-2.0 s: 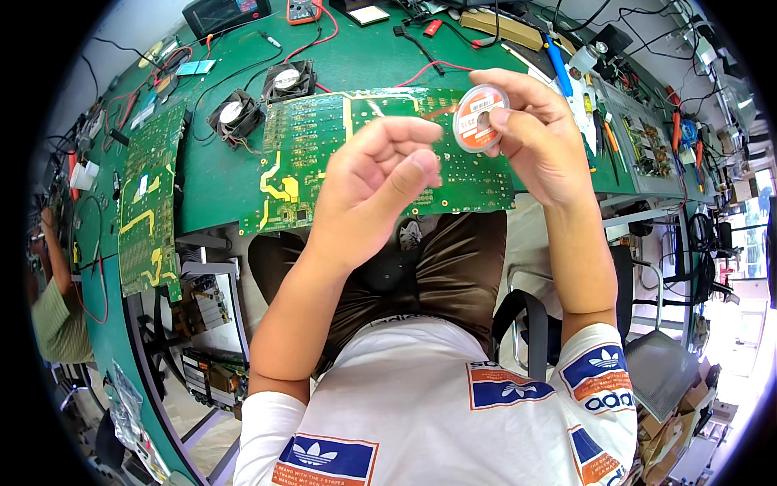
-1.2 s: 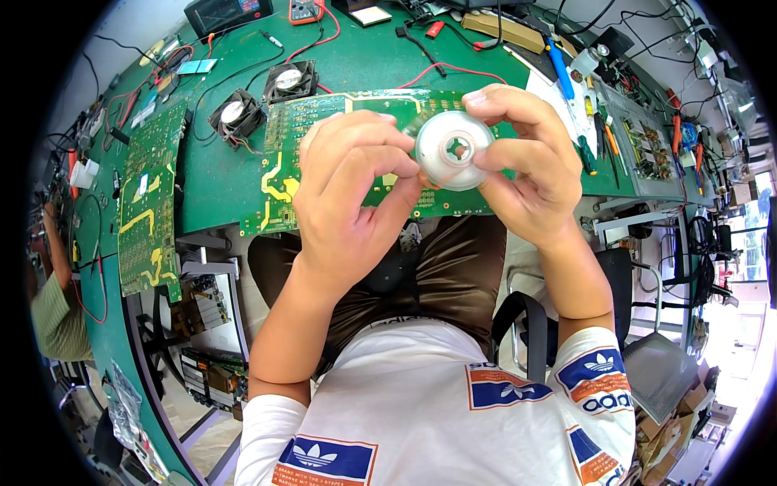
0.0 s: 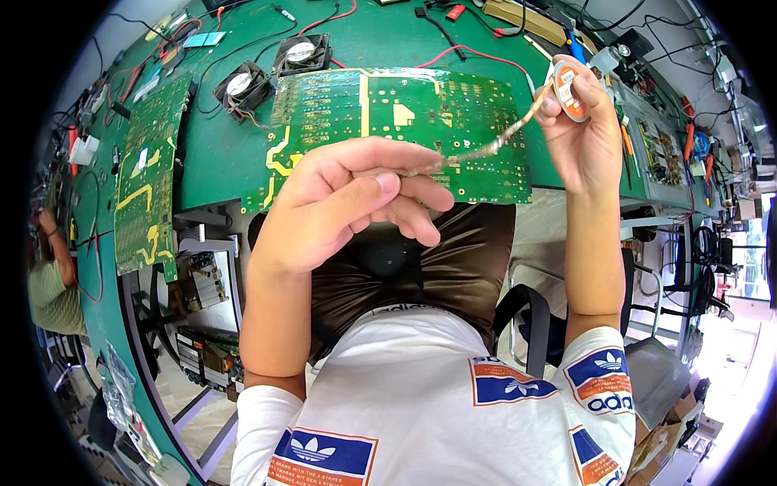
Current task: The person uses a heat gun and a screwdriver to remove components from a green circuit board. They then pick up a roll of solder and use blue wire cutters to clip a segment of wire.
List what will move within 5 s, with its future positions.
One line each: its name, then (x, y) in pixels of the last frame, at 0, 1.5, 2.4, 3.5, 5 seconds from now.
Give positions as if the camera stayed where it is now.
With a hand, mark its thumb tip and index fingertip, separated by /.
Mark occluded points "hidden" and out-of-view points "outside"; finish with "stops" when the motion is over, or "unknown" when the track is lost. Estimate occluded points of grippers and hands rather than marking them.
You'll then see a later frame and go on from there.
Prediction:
small spool of copper solder wick with orange label: (569, 91) (353, 245) (312, 299) (310, 287) (329, 304)
left hand: (385, 177)/(429, 155) (371, 258)/(372, 236) (331, 304)/(336, 283) (335, 305)/(319, 267) (353, 314)/(353, 290)
right hand: (585, 81)/(554, 59) (500, 194)/(497, 181) (599, 152)/(603, 142) (619, 141)/(621, 138) (473, 50)/(458, 44)

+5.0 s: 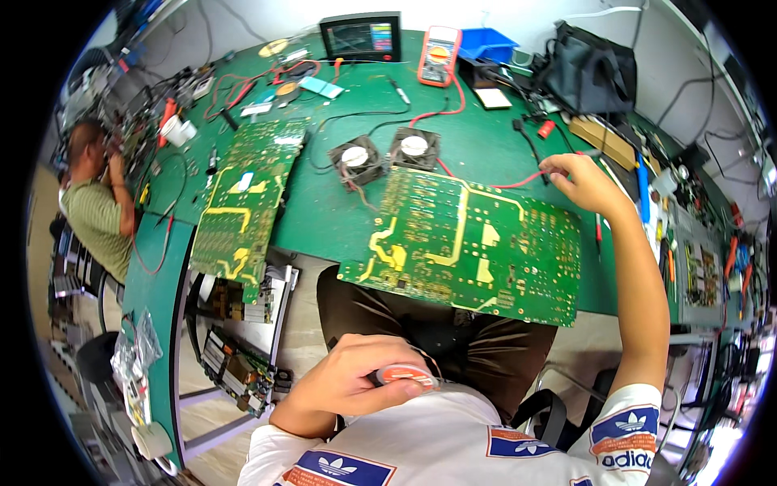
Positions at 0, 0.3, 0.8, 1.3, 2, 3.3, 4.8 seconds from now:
small spool of copper solder wick with orange label: (404, 377) (398, 376) (401, 368) (414, 365) (422, 345) (432, 355) hidden
blue-handled wire cutters: (733, 314) (733, 314) (733, 314) (733, 314) (733, 314) (733, 314) (726, 291)
left hand: (420, 389)/(425, 372) (410, 387)/(420, 371) (408, 386)/(414, 373) (426, 380)/(431, 367) (438, 356)/(437, 348) (449, 365)/(429, 352) (453, 170)/(416, 149)
right hand: (557, 177)/(546, 167) (538, 161)/(538, 158) (555, 158)/(556, 152) (470, 340)/(455, 302) (472, 346)/(468, 344) (529, 386)/(543, 346) (721, 300)/(720, 298)

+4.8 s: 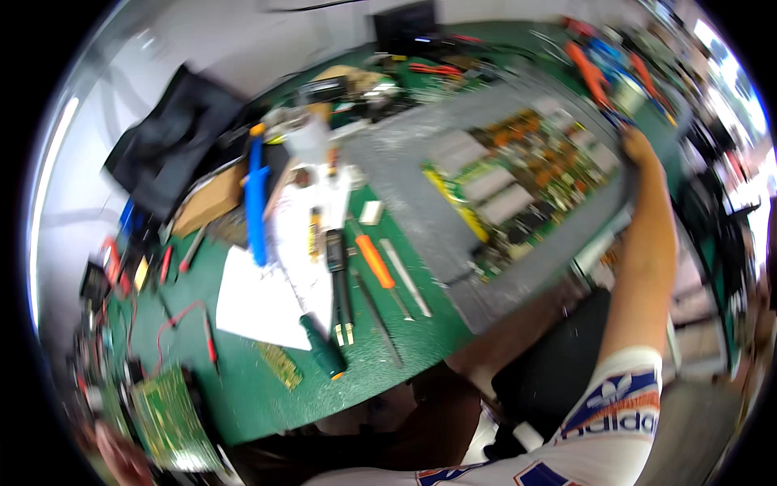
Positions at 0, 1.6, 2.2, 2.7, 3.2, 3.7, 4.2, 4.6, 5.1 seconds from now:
small spool of copper solder wick with orange label: hidden (103, 429) (100, 433) (115, 459) (126, 471) (124, 467) (126, 467) (127, 469) (134, 451)
blue-handled wire cutters: (618, 120) (231, 481) hidden (151, 485) (151, 485) outside outside outside hidden
left hand: (99, 431)/(100, 417) (99, 427)/(108, 420) (95, 431)/(106, 430) (111, 462)/(122, 460) (127, 482)/(137, 477) (123, 473)/(133, 469) (125, 473)/(134, 469) (129, 477)/(137, 472) (133, 450)/(137, 440)
right hand: (623, 135)/(620, 133) (443, 419)/(454, 364) (144, 463)/(162, 463) outside outside outside outside outside (154, 449)/(164, 443)

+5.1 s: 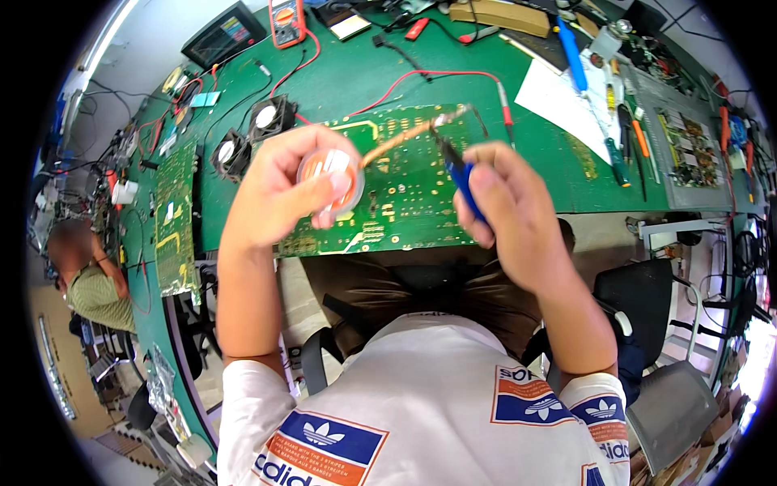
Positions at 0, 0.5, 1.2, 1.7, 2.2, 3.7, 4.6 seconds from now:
small spool of copper solder wick with orange label: (330, 181) (464, 56) (427, 69) (442, 81) (443, 102) (418, 326) (405, 316)
blue-handled wire cutters: (460, 173) (515, 82) (520, 96) (521, 104) (538, 127) (513, 282) (504, 260)
left hand: (349, 173)/(353, 164) (474, 67)/(464, 67) (446, 57)/(448, 61) (494, 63)/(475, 78) (497, 97)/(480, 97) (450, 340)/(438, 332) (441, 313)/(433, 307)
right hand: (473, 166)/(460, 171) (511, 66)/(514, 95) (520, 85)/(527, 115) (529, 109)/(526, 124) (557, 116)/(518, 132) (483, 339)/(490, 297) (459, 294)/(470, 263)

